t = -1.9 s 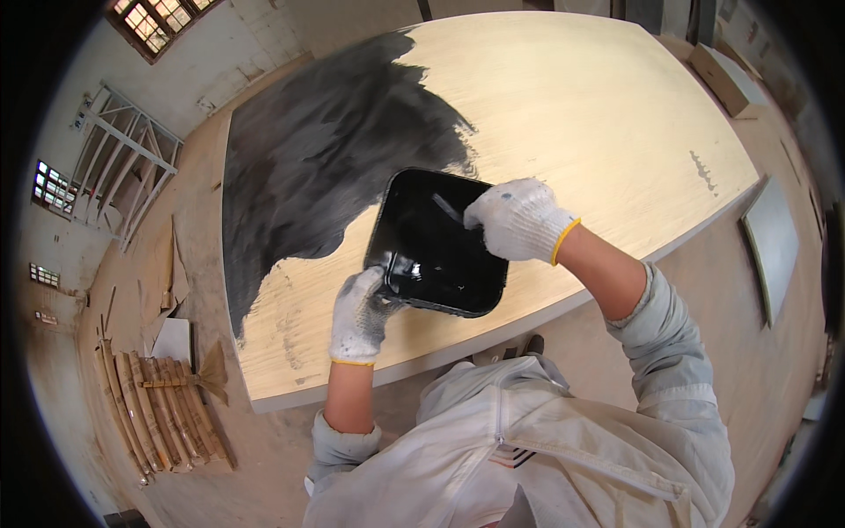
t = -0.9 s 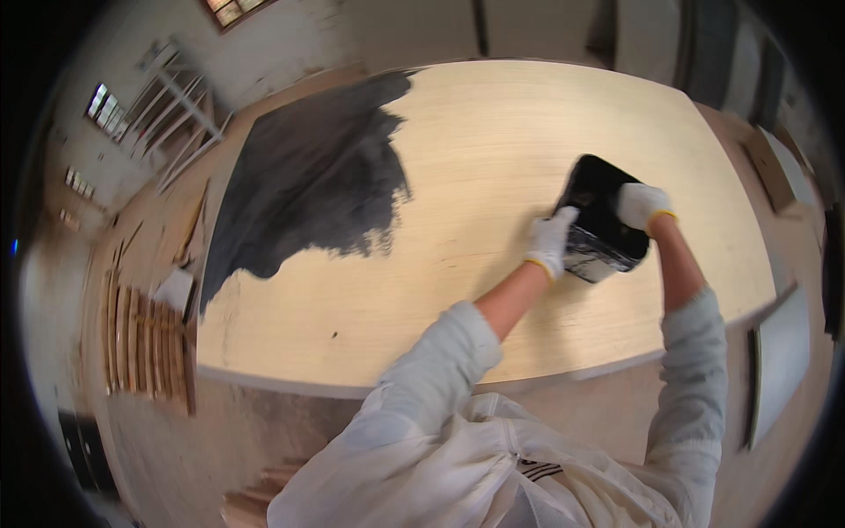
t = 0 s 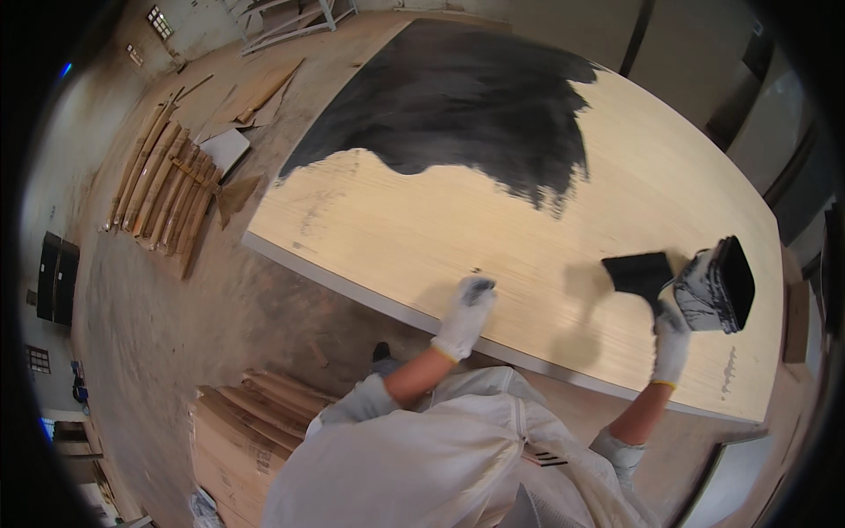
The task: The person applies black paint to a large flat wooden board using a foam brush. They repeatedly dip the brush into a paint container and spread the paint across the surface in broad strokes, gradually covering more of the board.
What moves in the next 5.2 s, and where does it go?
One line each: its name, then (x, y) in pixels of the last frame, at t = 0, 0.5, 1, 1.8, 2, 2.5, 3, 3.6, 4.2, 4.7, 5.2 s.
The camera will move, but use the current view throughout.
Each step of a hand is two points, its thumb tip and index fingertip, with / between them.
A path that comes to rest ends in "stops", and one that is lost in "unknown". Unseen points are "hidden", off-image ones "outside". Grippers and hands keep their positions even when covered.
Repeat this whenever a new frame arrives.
wide black paint brush: (643, 279) (391, 206) (347, 248) (488, 228) (467, 194) (576, 250) (365, 231) (378, 230) (486, 198) (313, 176) (302, 191)
left hand: (488, 291)/(486, 281) (269, 311)/(272, 305) (276, 322)/(278, 318) (305, 334)/(309, 330) (310, 344)/(315, 341) (323, 344)/(325, 338) (302, 326)/(304, 322) (271, 312)/(274, 311) (256, 316)/(258, 315) (262, 301)/(265, 299) (260, 306)/(262, 305)
right hand: (663, 319)/(664, 302) (384, 239)/(405, 220) (344, 295)/(360, 270) (489, 260)/(493, 251) (473, 230)/(478, 223) (565, 279)/(576, 266) (378, 266)/(384, 247) (382, 257)/(394, 240) (480, 221)/(495, 200) (323, 198)/(333, 183) (315, 207)/(322, 189)

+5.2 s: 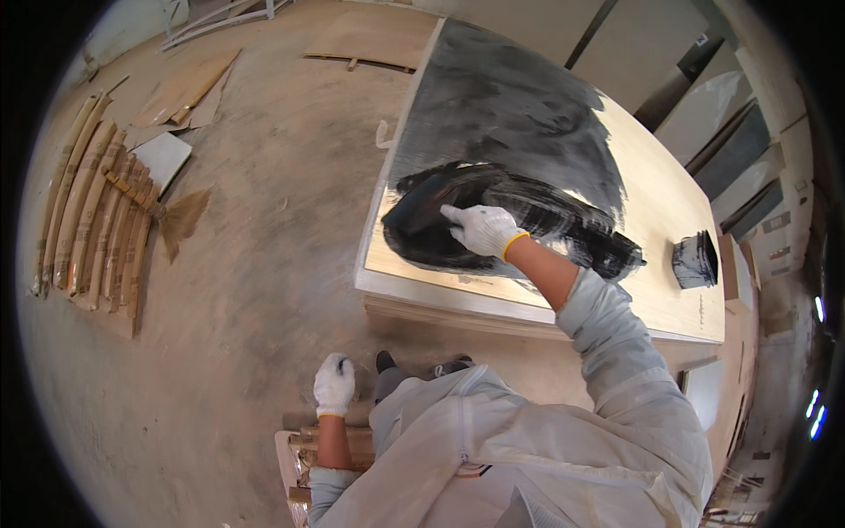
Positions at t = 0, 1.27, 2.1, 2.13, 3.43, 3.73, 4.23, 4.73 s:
wide black paint brush: (422, 207) (460, 229) (396, 244) (396, 246) (472, 255) (496, 250) (530, 289) (553, 285)
left hand: (345, 361)/(343, 358) (426, 391)/(420, 388) (446, 424)/(441, 422) (446, 425)/(440, 423) (474, 406)/(469, 404) (477, 414)/(470, 412) (464, 397)/(458, 394) (455, 380)/(450, 374)
right hand: (459, 228)/(451, 206) (509, 223)/(480, 218) (414, 197)/(399, 219) (416, 198)/(402, 221) (497, 220)/(479, 241) (519, 223)/(503, 239) (550, 257)/(540, 270) (575, 263)/(564, 275)

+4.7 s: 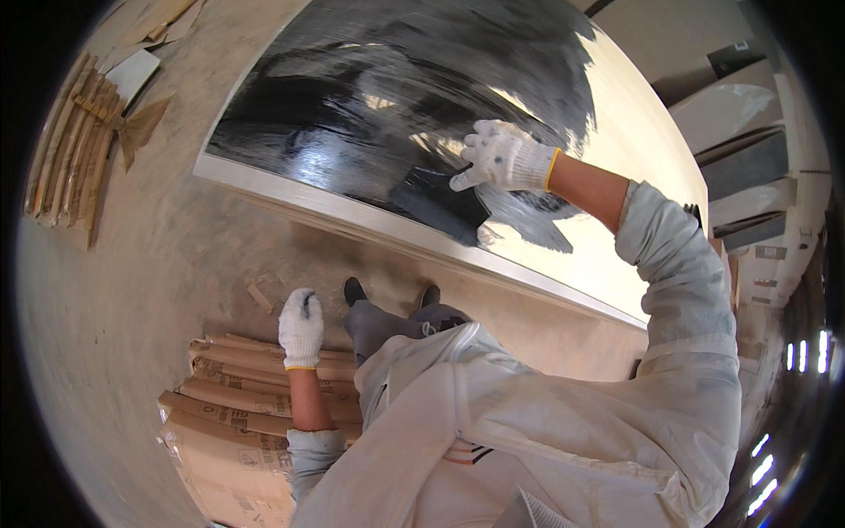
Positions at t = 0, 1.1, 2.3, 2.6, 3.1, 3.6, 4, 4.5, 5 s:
wide black paint brush: (442, 199) (497, 221) (563, 259) (584, 266) (580, 264) (562, 216) (568, 227) (589, 218) (568, 226)
left hand: (312, 299)/(310, 292) (454, 363)/(447, 357) (470, 369)/(462, 362) (473, 363)/(465, 356) (476, 367)/(468, 361) (484, 358)/(477, 352) stops
right hand: (480, 175)/(461, 189) (523, 192)/(507, 201) (582, 236)/(572, 245) (601, 244)/(592, 258) (598, 251)/(594, 248) (572, 207)/(572, 194) (586, 209)/(579, 205) (608, 200)/(596, 208) (593, 204)/(582, 204)

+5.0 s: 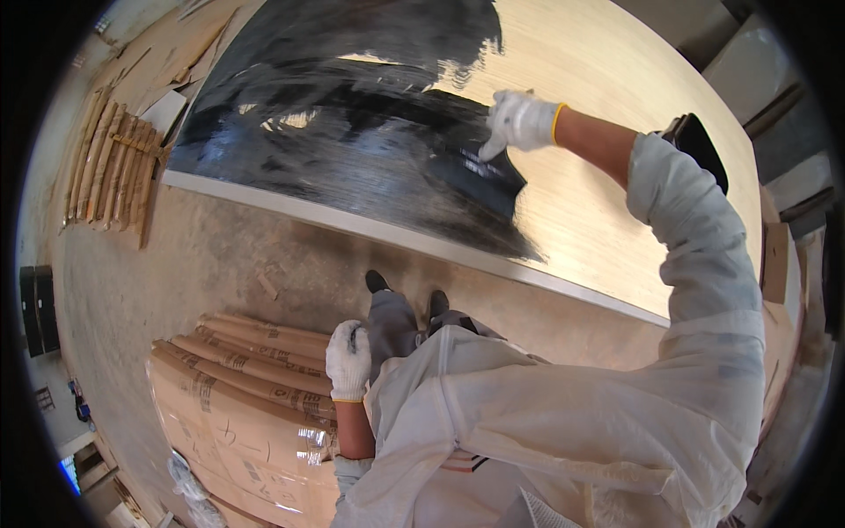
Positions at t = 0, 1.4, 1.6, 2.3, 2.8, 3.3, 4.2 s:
wide black paint brush: (477, 172) (552, 245) (533, 244) (504, 153) (460, 179) (270, 135) (262, 112)
left hand: (360, 330)/(359, 323) (365, 333)/(364, 325) (375, 332)/(375, 324) (384, 312)/(383, 303) (454, 251)/(444, 213) (256, 167)/(258, 153) (224, 127)/(239, 115)
right hand: (504, 138)/(494, 142) (572, 224)/(568, 235) (550, 218)/(546, 230) (556, 149)/(528, 146) (463, 219)/(485, 189) (332, 201)/(340, 180) (407, 231)/(415, 211)

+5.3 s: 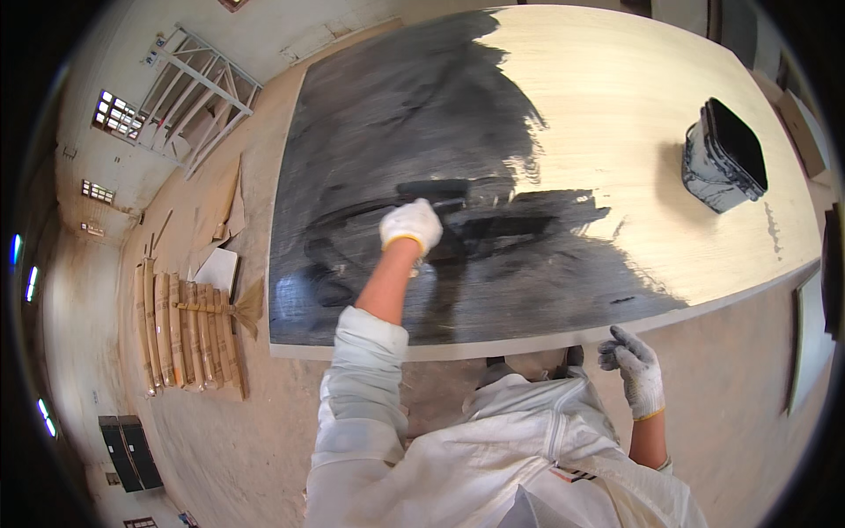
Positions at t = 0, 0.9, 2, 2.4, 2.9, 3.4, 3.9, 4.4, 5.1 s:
wide black paint brush: (433, 197) (501, 189) (530, 188) (500, 208) (479, 203) (485, 170) (447, 216) (428, 204) (367, 286)
left hand: (423, 216)/(418, 213) (479, 199)/(475, 198) (507, 207)/(508, 192) (495, 220)/(485, 210) (472, 221)/(465, 222) (466, 194)/(458, 199) (437, 235)/(433, 233) (409, 216)/(408, 211) (367, 312)/(363, 314)
right hand: (621, 352)/(615, 330) (643, 408)/(641, 400) (733, 271)/(750, 272) (732, 271)/(749, 270) (730, 270)/(748, 268) (732, 270)/(749, 268) (738, 268)/(752, 270) stops

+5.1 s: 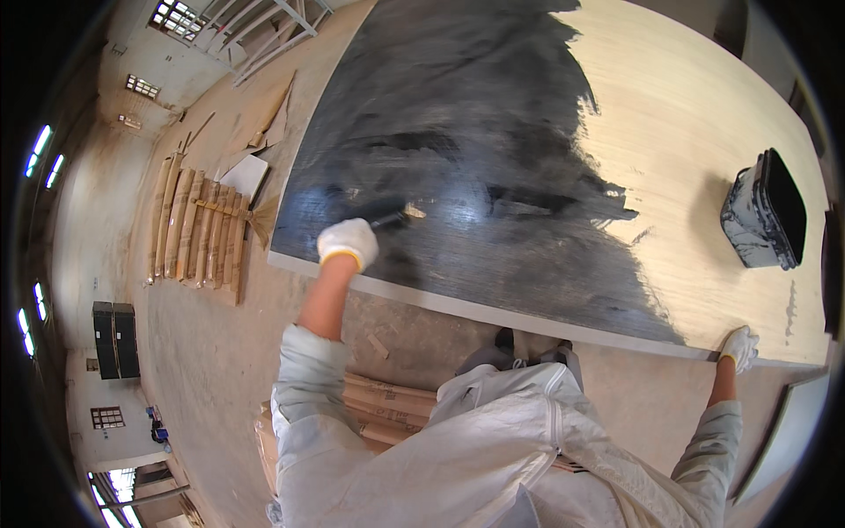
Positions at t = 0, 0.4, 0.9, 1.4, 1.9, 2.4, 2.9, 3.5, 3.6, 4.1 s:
wide black paint brush: (375, 215) (399, 228) (402, 223) (364, 210) (376, 206) (445, 212) (449, 294) (525, 205) (567, 221) (610, 232)
left hand: (367, 240)/(363, 242) (375, 242)/(374, 237) (365, 238)/(368, 226) (339, 229)/(348, 212) (350, 227)/(357, 214) (415, 233)/(414, 224) (422, 324)/(423, 303) (509, 222)/(504, 210) (544, 246)/(541, 229) (581, 260)/(577, 240)
right hand: (748, 325)/(755, 334) (749, 327)/(753, 335) (749, 327)/(755, 335) (750, 328)/(756, 335) (749, 326)/(755, 335) (749, 327)/(754, 335) (746, 326)/(755, 336) (727, 316)/(745, 321) (728, 318)/(746, 323) (756, 346)/(768, 340)

